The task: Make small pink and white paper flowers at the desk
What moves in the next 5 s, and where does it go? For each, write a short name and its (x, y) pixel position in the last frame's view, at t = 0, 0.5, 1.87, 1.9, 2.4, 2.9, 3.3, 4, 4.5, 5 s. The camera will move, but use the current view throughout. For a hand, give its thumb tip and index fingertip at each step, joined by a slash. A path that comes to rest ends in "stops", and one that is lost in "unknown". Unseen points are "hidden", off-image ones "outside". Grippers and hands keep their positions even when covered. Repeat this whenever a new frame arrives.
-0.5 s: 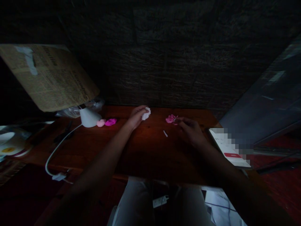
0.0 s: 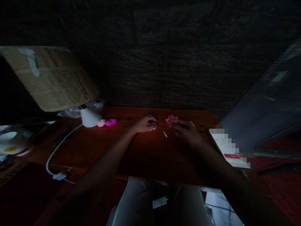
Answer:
single white paper petal: (172, 122) (168, 125) (169, 125) (169, 125) (169, 125) (169, 123) (169, 122) (168, 122) (167, 121) (162, 117)
left hand: (156, 126)/(157, 124) (165, 128)/(166, 127) (170, 129)/(170, 125) (170, 129)/(170, 125) (171, 129)/(171, 125) (170, 125)/(170, 124) (170, 124)/(169, 123) (171, 124)/(169, 124) (170, 123)/(168, 123) (165, 117)/(163, 121)
right hand: (170, 125)/(167, 123) (169, 125)/(168, 122) (170, 126)/(170, 121) (170, 125)/(170, 121) (170, 126)/(177, 127) (169, 125)/(172, 124) (169, 125)/(171, 123) (169, 125)/(171, 123) (169, 124)/(170, 123) (162, 134)/(163, 137)

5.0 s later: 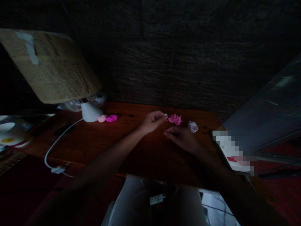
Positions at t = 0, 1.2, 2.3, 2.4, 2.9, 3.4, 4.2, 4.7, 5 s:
small rolled white paper flower bud: (167, 133) (167, 133) (167, 133) (167, 133) (170, 127) (172, 123) stops
single white paper petal: (166, 116) (170, 123) (176, 122) (176, 121) (178, 119) (175, 121) stops
left hand: (169, 115)/(166, 120) (175, 126)/(171, 128) (165, 131)/(171, 132) (165, 133)/(170, 135) (170, 128)/(173, 127) (174, 123)/(172, 122) stops
right hand: (165, 133)/(165, 136) (172, 124)/(170, 124) (174, 121)/(173, 124) (174, 122)/(173, 125) (178, 121)/(178, 118) (176, 120)/(177, 120) stops

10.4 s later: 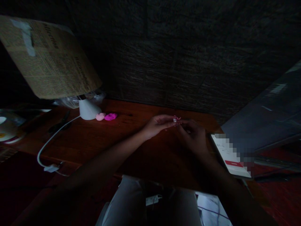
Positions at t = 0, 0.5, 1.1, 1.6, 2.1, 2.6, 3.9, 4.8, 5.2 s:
small rolled white paper flower bud: (175, 121) (174, 121) (174, 122) (174, 123) (175, 125) (176, 125) (167, 138) stops
left hand: (176, 125)/(177, 119) (176, 125)/(174, 121) (175, 126)/(173, 122) (175, 126)/(175, 123) (175, 127)/(176, 123) (175, 127)/(175, 124) (165, 131)/(169, 122) (171, 129)/(171, 125) (171, 124)/(171, 121)
right hand: (177, 125)/(175, 123) (177, 126)/(174, 122) (176, 126)/(173, 122) (176, 127)/(173, 123) (175, 127)/(174, 127) (176, 127)/(174, 127) (170, 128)/(168, 131) (170, 129)/(167, 129) (172, 125)/(169, 126)

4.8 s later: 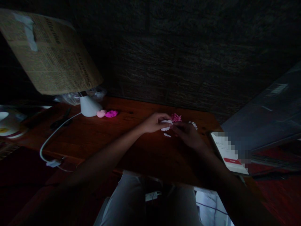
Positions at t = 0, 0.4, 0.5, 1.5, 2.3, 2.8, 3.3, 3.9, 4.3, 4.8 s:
stack of white paper petals: (166, 124) (167, 123) (168, 122) (160, 125) (165, 128) (163, 123) (156, 126) hidden hidden hidden
single white paper petal: hidden hidden hidden hidden hidden (178, 120) (175, 122) stops
left hand: (171, 126)/(172, 123) (172, 122)/(171, 119) (174, 120)/(172, 117) (164, 124)/(166, 121) (171, 127)/(171, 122) (168, 119)/(168, 117) (160, 121)/(162, 119) (169, 121)/(172, 120) (173, 127)/(175, 120) (176, 124)/(176, 119)
right hand: (170, 126)/(168, 127) (172, 123)/(170, 124) (173, 121)/(171, 123) (175, 122)/(172, 121) (172, 126)/(170, 128) (178, 122)/(179, 125) (174, 122)/(171, 119) (173, 123)/(171, 123) (175, 125)/(175, 120) (175, 121)/(173, 120)

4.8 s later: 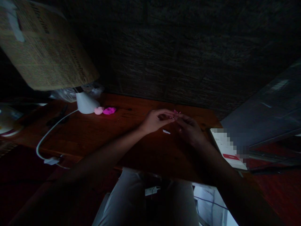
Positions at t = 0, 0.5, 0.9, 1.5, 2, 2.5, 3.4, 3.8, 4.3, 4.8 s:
left hand: (175, 121)/(175, 116) (174, 121)/(177, 116) (174, 120)/(176, 113) (174, 119)/(174, 114) (174, 120)/(174, 112) (174, 121)/(173, 119) (175, 121)/(172, 121) (175, 119)/(172, 119) stops

